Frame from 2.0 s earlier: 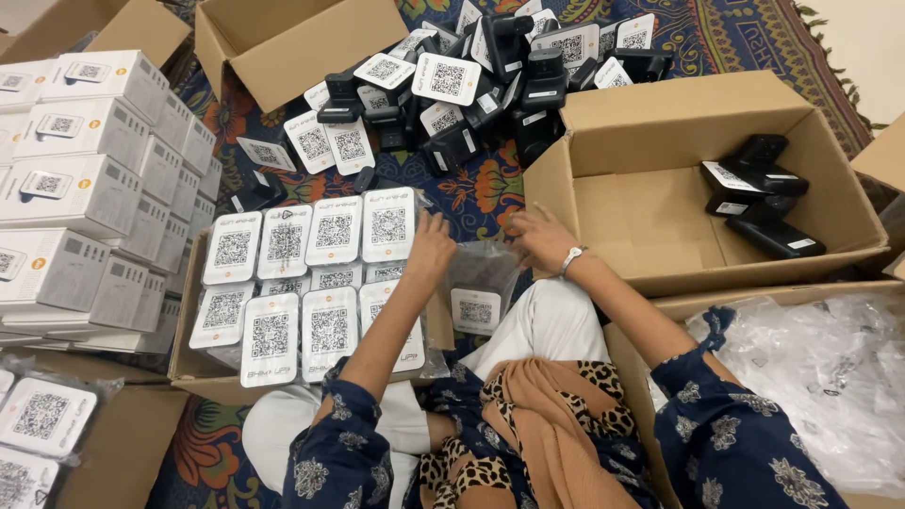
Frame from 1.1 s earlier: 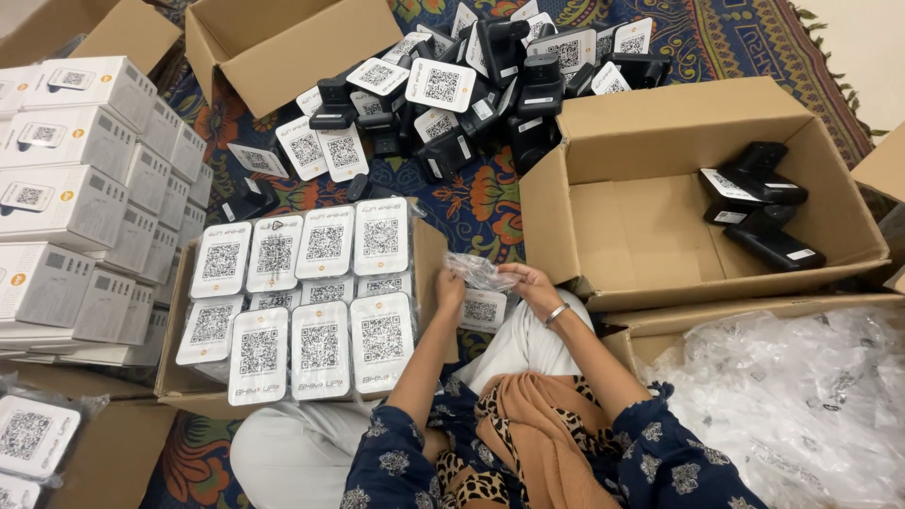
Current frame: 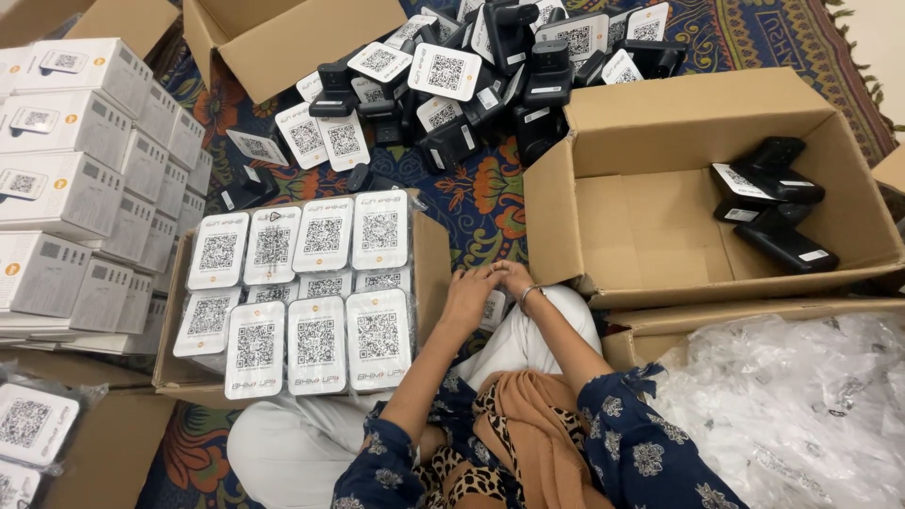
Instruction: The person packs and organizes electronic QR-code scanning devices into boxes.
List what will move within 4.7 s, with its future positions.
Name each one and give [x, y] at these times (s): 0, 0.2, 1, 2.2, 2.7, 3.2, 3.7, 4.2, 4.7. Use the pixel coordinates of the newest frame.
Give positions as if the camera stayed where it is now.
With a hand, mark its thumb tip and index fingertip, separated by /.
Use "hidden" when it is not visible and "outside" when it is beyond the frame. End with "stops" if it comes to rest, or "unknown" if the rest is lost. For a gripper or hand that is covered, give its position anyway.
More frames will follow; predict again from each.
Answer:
QR-code device in clear bag: [491, 308] [489, 305] [406, 294] [196, 351] [213, 353] [192, 379] stops
clear plastic bag: hidden hidden hidden hidden hidden hidden hidden [626, 285] [539, 278]
left hand: [481, 291]/[502, 272] [484, 287]/[498, 268] [371, 249]/[375, 243] [183, 344]/[180, 328] [201, 358]/[196, 331] [456, 254]/[450, 232] [685, 327]/[698, 303] [630, 295]/[602, 230] [506, 270]/[538, 233]
right hand: [490, 274]/[487, 271] [500, 255]/[494, 256] [416, 262]/[407, 238] [217, 383]/[189, 346] [226, 391]/[202, 353] [513, 265]/[515, 263] [745, 354]/[798, 341] [656, 264]/[660, 257] [552, 246]/[552, 240]

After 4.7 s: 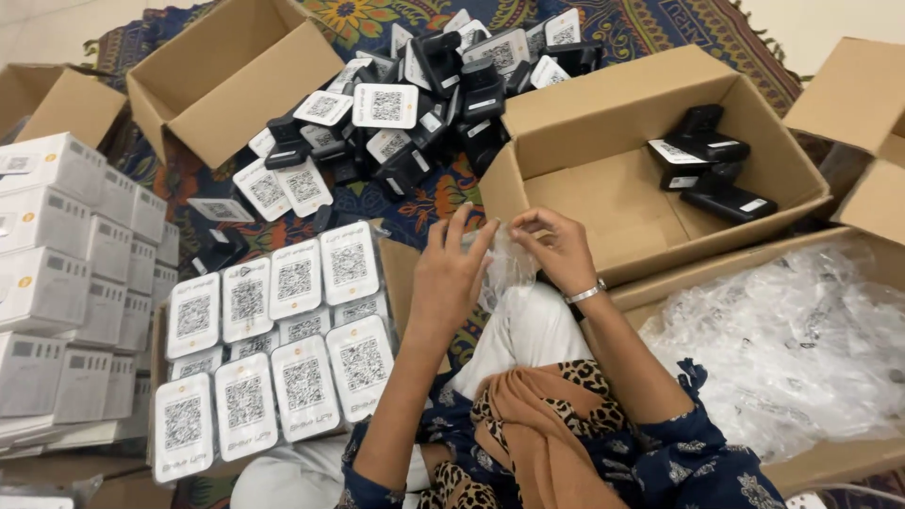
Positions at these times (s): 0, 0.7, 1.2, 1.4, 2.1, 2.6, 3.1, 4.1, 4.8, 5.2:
black device with white QR-code face: [679, 158] [679, 158] [687, 187] [658, 168] [536, 237] [437, 325] [432, 299] [421, 297] [421, 321] [439, 318]
clear plastic bag: [505, 264] [596, 236] [582, 225] [553, 192] [464, 276] [426, 308] [418, 273] [463, 283] [462, 298] [463, 307]
left hand: [472, 261]/[495, 221] [564, 226]/[577, 226] [540, 222]/[559, 199] [521, 182]/[521, 162] [422, 283]/[437, 247] [417, 285]/[436, 252] [462, 324]/[490, 282] [466, 324]/[491, 284] [462, 319]/[456, 288] [451, 329]/[450, 325]
right hand: [514, 234]/[513, 228] [611, 182]/[610, 189] [667, 186]/[657, 197] [668, 187]/[654, 194] [563, 257]/[551, 242] [528, 266]/[507, 271] [496, 297]/[502, 281] [463, 267]/[476, 275] [507, 281]/[462, 287] [485, 295]/[479, 287]

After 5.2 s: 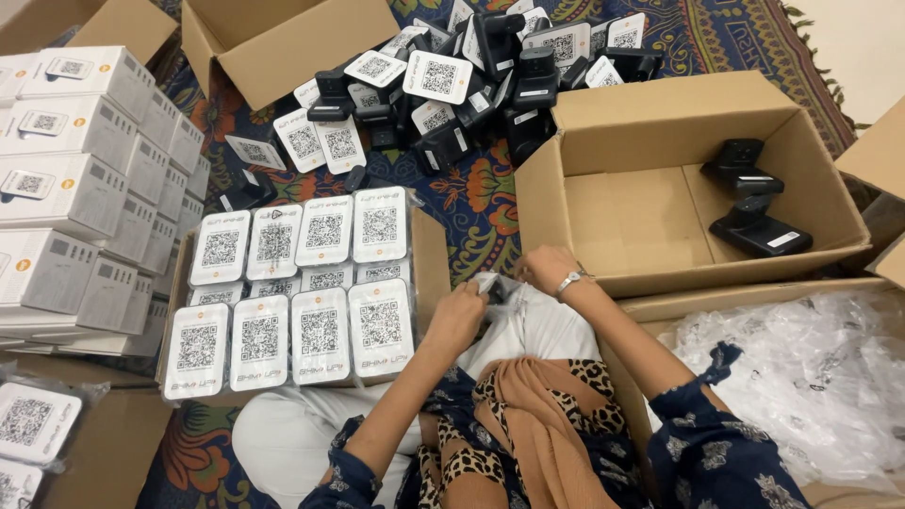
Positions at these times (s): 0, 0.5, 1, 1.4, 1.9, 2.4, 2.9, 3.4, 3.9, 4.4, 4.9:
black device with white QR-code face: [493, 294] [488, 305] [501, 298] [499, 289] [490, 290] [488, 284] [490, 283] [491, 289] [501, 289] [501, 269] [357, 230]
clear plastic bag: [498, 291] [491, 277] [504, 255] [508, 264] [493, 260] [486, 252] [487, 254] [496, 268] [501, 275] [501, 269] [357, 230]
left hand: [483, 311]/[481, 307] [483, 278]/[476, 286] [507, 254]/[499, 261] [494, 241]/[517, 230] [447, 242]/[443, 230] [462, 247]/[433, 216] [460, 240]/[462, 234] [491, 246]/[486, 244] [506, 282]/[503, 255] [494, 251]/[475, 249] [354, 263]/[337, 257]
right hand: [521, 283]/[516, 274] [491, 223]/[494, 218] [497, 280]/[498, 216] [521, 277]/[522, 245] [533, 239]/[537, 231] [511, 250]/[526, 211] [506, 249]/[497, 240] [502, 253]/[503, 244] [499, 257]/[499, 251] [533, 250]/[542, 241] [377, 251]/[396, 222]

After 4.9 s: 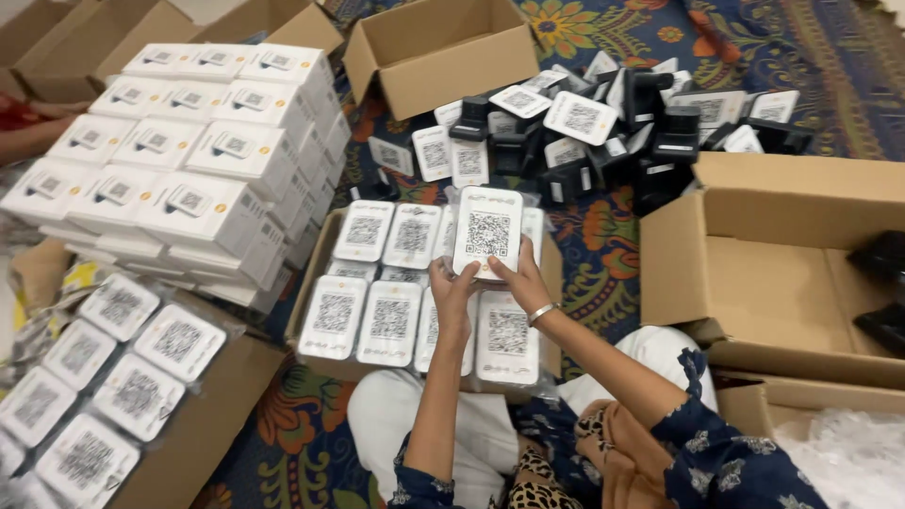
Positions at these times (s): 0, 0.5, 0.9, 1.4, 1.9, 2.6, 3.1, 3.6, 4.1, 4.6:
black device with white QR-code face: [488, 233] [305, 213] [308, 223] [320, 227] [330, 228] stops
clear plastic bag: [488, 233] [305, 213] [308, 223] [320, 227] [330, 228] stops
clear plastic bag: hidden hidden hidden hidden hidden hidden outside [701, 267] [623, 298] [625, 306]
left hand: [473, 264]/[455, 255] [333, 239]/[305, 242] [344, 248]/[322, 237] [352, 255]/[340, 240] [388, 246]/[368, 222] [848, 401]/[872, 370] [805, 367]/[802, 328] [643, 297]/[616, 270] [545, 257]/[552, 267] [555, 245]/[560, 263]
right hand: [494, 258]/[511, 237] [338, 206]/[330, 191] [344, 217]/[326, 198] [362, 245]/[337, 212] [505, 293]/[492, 274] outside outside [755, 295]/[759, 283] [704, 305]/[726, 287] [693, 318]/[685, 316]

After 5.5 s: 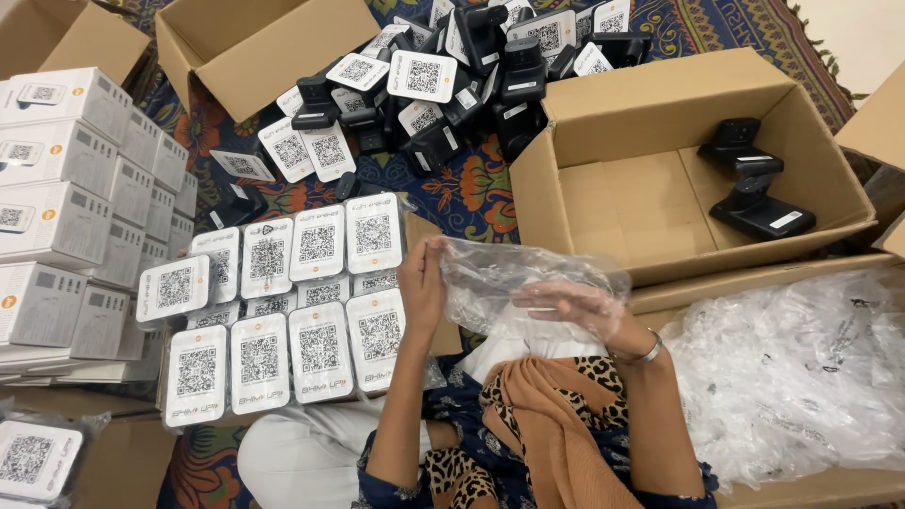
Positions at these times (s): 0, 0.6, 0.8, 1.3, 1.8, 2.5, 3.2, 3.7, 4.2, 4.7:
black device with white QR-code face: [762, 212] [762, 212] [762, 212] [762, 212] [762, 212] [762, 212] [762, 212] [736, 228] [698, 216] [623, 195]
clear plastic bag: [523, 286] [524, 343] [545, 316] [533, 347] [559, 327] [526, 266] [600, 240] [617, 231] [579, 234] [521, 235]
left hand: [432, 240]/[447, 245] [488, 242]/[506, 255] [488, 244]/[495, 254] [502, 230]/[515, 242] [526, 263]/[517, 264] [455, 208]/[442, 225] [603, 246]/[616, 209] [614, 252]/[630, 252] [549, 252]/[569, 219] [477, 251]/[489, 199]
right hand: [562, 298]/[531, 287] [489, 335]/[467, 320] [502, 305]/[480, 287] [510, 316]/[519, 261] [518, 332]/[526, 253] [569, 314]/[585, 242] [638, 279]/[626, 236] [731, 258]/[763, 199] [694, 227]/[705, 219] [654, 205]/[648, 191]

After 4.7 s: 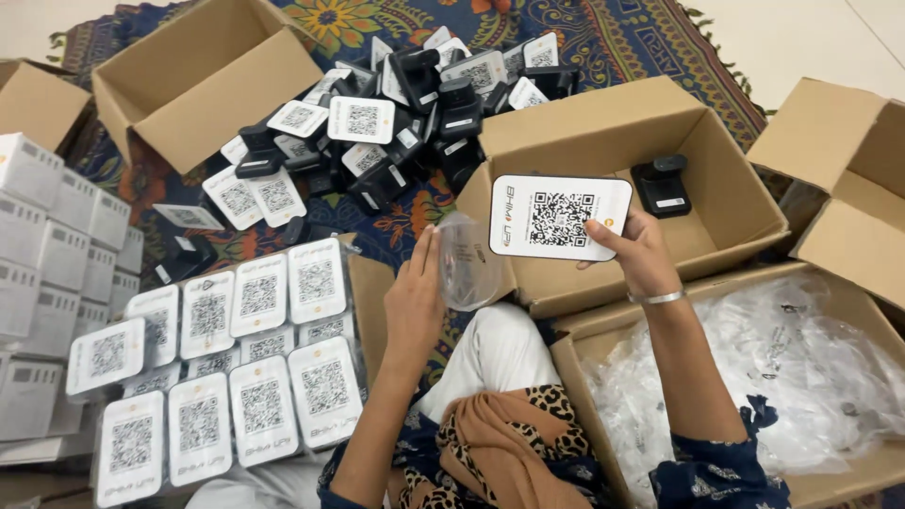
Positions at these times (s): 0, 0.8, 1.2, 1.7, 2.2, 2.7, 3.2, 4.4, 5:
black device with white QR-code face: [560, 218] [454, 291] [445, 298] [428, 297] [415, 325] [423, 345] [424, 337] [435, 334] [442, 331]
clear plastic bag: [467, 263] [405, 309] [401, 293] [430, 292] [429, 304] [430, 315] [426, 308] [434, 311] [442, 321]
left hand: [426, 282]/[432, 231] [393, 297]/[391, 255] [445, 324]/[454, 269] [461, 325]/[473, 269] [438, 326]/[423, 285] [390, 306]/[398, 267] [370, 277]/[376, 266] [420, 297]/[415, 293] [440, 323]/[437, 301]
right hand: [588, 227]/[583, 213] [509, 270]/[497, 280] [485, 294]/[483, 287] [471, 290]/[473, 282] [444, 308]/[446, 302] [458, 277]/[433, 276] [474, 273]/[472, 269] [436, 298]/[431, 288] [434, 286]/[436, 286]

